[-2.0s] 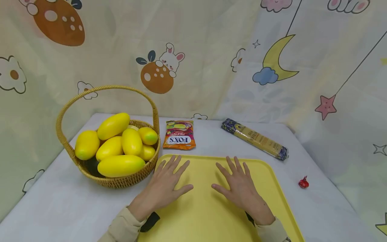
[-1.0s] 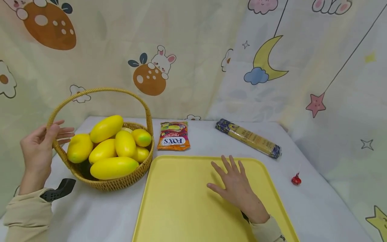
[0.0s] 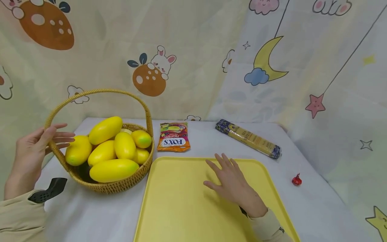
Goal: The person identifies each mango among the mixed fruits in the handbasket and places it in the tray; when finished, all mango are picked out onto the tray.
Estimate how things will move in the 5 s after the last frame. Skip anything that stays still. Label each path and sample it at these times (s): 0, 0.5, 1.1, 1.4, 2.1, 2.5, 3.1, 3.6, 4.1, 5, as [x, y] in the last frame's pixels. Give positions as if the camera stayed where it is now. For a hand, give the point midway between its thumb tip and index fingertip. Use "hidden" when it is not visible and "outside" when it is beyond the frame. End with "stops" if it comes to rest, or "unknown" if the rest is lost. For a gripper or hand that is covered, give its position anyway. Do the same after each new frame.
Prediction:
large yellow mango: [114, 171] [114, 171] [112, 170] [110, 171] [110, 171] [149, 149] [166, 156] [166, 163] [167, 167] [158, 172]
right hand: [206, 172] [168, 159] [113, 171] [108, 173] [110, 171] [149, 153] [168, 158] [167, 164] [165, 166] [151, 156]

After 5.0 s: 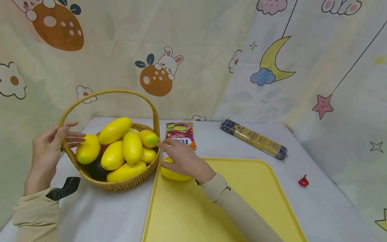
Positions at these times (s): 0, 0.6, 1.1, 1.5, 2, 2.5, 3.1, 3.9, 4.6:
yellow mango with green tip: [149, 138] [147, 140] [146, 140] [146, 139] [146, 137] [147, 138] [153, 138] [185, 145] [195, 163]
right hand: [158, 155] [139, 145] [143, 140] [144, 142] [143, 141] [144, 141] [154, 140] [185, 149] [196, 165]

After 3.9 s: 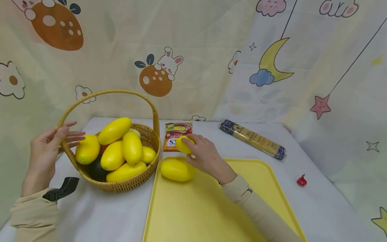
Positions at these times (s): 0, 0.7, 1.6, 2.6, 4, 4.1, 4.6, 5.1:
yellow mango with green tip: [186, 145] [196, 163] [194, 166] [187, 173] stops
yellow mango: [132, 148] [132, 148] [132, 148] [132, 148] [130, 152] [130, 152] [129, 152] [139, 152]
right hand: [185, 149] [196, 165] [193, 158] [160, 144] [130, 151] [130, 152] [129, 155] [140, 152]

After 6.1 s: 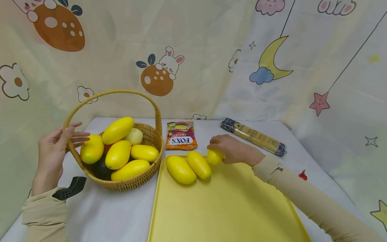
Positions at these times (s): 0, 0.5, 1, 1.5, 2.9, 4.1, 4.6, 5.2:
yellow mango: [216, 155] [212, 166] [208, 167] [210, 163] stops
yellow mango: [145, 153] [145, 153] [145, 153] [145, 153] [145, 153] [145, 153] [144, 152] [153, 137]
right hand: [216, 156] [212, 165] [211, 164] [207, 156] [143, 149] [142, 156] [143, 153] [156, 138]

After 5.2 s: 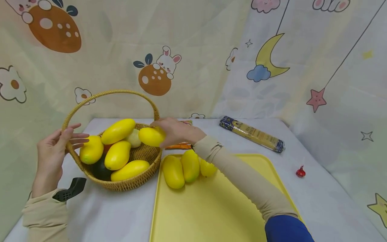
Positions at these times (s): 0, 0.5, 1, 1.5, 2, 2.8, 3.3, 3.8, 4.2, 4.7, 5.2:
yellow mango: [152, 136] [194, 137] [221, 142] [235, 145] [236, 155] [226, 159] stops
right hand: [155, 137] [196, 138] [225, 143] [239, 146] [239, 155] [229, 160] [229, 156] [207, 149] [167, 150] [138, 160] [133, 169]

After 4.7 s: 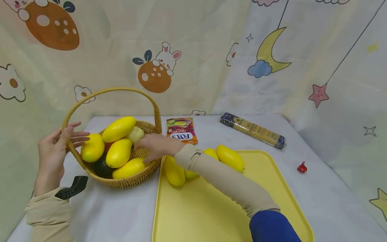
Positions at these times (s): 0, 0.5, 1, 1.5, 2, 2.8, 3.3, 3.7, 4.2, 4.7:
long yellow mango: [131, 169] [130, 168] [130, 168] [129, 166] [131, 158] [160, 169] [168, 194] [171, 207] [168, 211] [167, 206]
right hand: [139, 158] [134, 167] [134, 168] [133, 166] [136, 157] [164, 167] [172, 191] [175, 204] [171, 205] [169, 200]

